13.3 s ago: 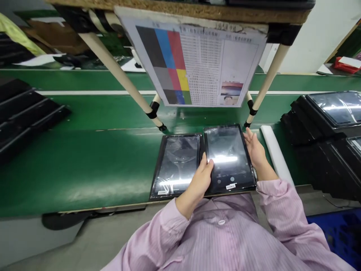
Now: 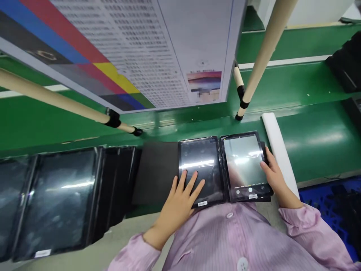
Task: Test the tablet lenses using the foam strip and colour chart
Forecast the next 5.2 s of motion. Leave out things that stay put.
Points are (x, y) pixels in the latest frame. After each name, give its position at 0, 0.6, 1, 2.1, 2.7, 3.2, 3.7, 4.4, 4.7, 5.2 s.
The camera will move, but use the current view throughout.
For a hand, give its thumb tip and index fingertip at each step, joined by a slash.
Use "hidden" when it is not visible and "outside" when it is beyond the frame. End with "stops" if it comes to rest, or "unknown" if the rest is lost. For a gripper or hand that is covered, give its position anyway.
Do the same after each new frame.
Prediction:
black tablet: (200, 170) (197, 174) (192, 173) (195, 171) stops
black tablet: (245, 166) (242, 168) (234, 168) (243, 162) stops
white foam strip: (280, 155) (280, 155) (280, 155) (280, 155) (275, 149) (314, 145) (252, 160) (251, 160) (250, 162) (250, 164)
left hand: (192, 202)/(204, 181) (216, 148)/(215, 138) (216, 144)/(215, 139) (199, 205)/(197, 179) (191, 189)/(197, 179) (182, 213)/(189, 204) (191, 217)/(196, 206) (196, 214)/(202, 204) (232, 205)/(243, 199) (219, 198)/(230, 193)
right hand: (259, 161)/(263, 146) (260, 172)/(259, 160) (247, 202)/(255, 183) (249, 122)/(247, 124) (273, 137)/(269, 128) (315, 179)/(330, 163) (275, 165)/(267, 158) (275, 164)/(267, 157) (274, 165)/(261, 158) (271, 167)/(258, 160)

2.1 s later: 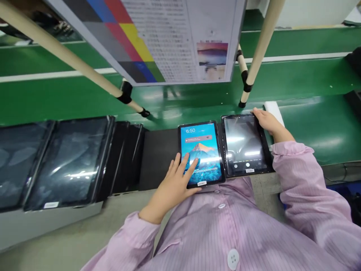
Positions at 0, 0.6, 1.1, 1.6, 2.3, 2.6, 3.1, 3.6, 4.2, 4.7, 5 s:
white foam strip: (276, 120) (276, 134) (315, 131) (253, 145) (252, 145) (251, 146) (252, 145) (253, 144) (297, 150) (300, 146) (299, 145)
left hand: (198, 186)/(198, 160) (192, 168)/(198, 159) (182, 187)/(190, 179) (190, 193)/(196, 183) (196, 187)/(202, 178) (232, 181)/(243, 175) (219, 174)/(230, 169) (203, 179)/(214, 173) (206, 166)/(210, 164) (213, 163)/(219, 160) (213, 164)/(221, 161)
right hand: (251, 108)/(250, 113) (274, 121)/(271, 115) (316, 164)/(331, 147) (276, 149)/(268, 143) (275, 147)/(267, 142) (275, 149)/(262, 143) (271, 151)/(259, 144) (275, 152)/(262, 144) (318, 161)/(310, 153) (318, 159)/(310, 150) (319, 160)/(310, 149)

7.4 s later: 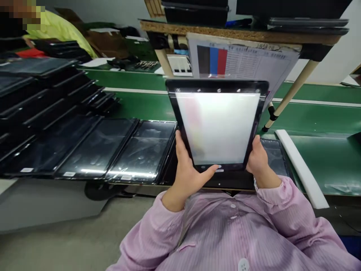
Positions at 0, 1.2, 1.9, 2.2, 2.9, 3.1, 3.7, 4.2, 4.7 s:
black tablet: (217, 124) (219, 135) (202, 162) stops
black tablet: (274, 160) (274, 160) (274, 160) (268, 166) (272, 157) (259, 138) (228, 122) (230, 121) (228, 119)
left hand: (217, 165)/(178, 131) (191, 146)/(186, 132) (188, 152)/(184, 147) (254, 184)/(247, 166) (267, 161)/(259, 149) (240, 167)/(222, 141) (227, 172)/(184, 141) (230, 174)/(183, 142) (229, 173)/(181, 146)
right hand: (255, 134)/(233, 130) (271, 138)/(267, 97) (295, 154)/(291, 143) (287, 172)/(287, 168) (287, 152)/(285, 146) (288, 156)/(285, 138) (265, 137)/(237, 136) (266, 139)/(235, 136) (266, 142)/(239, 138)

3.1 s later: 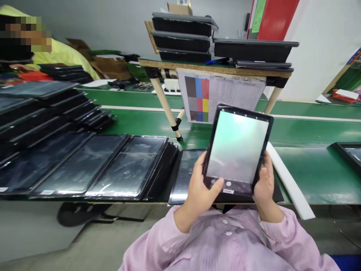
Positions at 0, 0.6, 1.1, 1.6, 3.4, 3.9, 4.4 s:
black tablet: (237, 151) (206, 138) (207, 138) (206, 136) (201, 145) (233, 157) (245, 177)
left hand: (221, 178)/(205, 154) (210, 184)/(167, 155) (212, 185)/(167, 156) (212, 185)/(164, 160) (168, 175)/(171, 154) (207, 172)/(204, 160) (230, 179)/(226, 171)
right hand: (263, 165)/(263, 149) (240, 149)/(220, 149) (240, 151)/(217, 149) (240, 153)/(220, 150) unknown

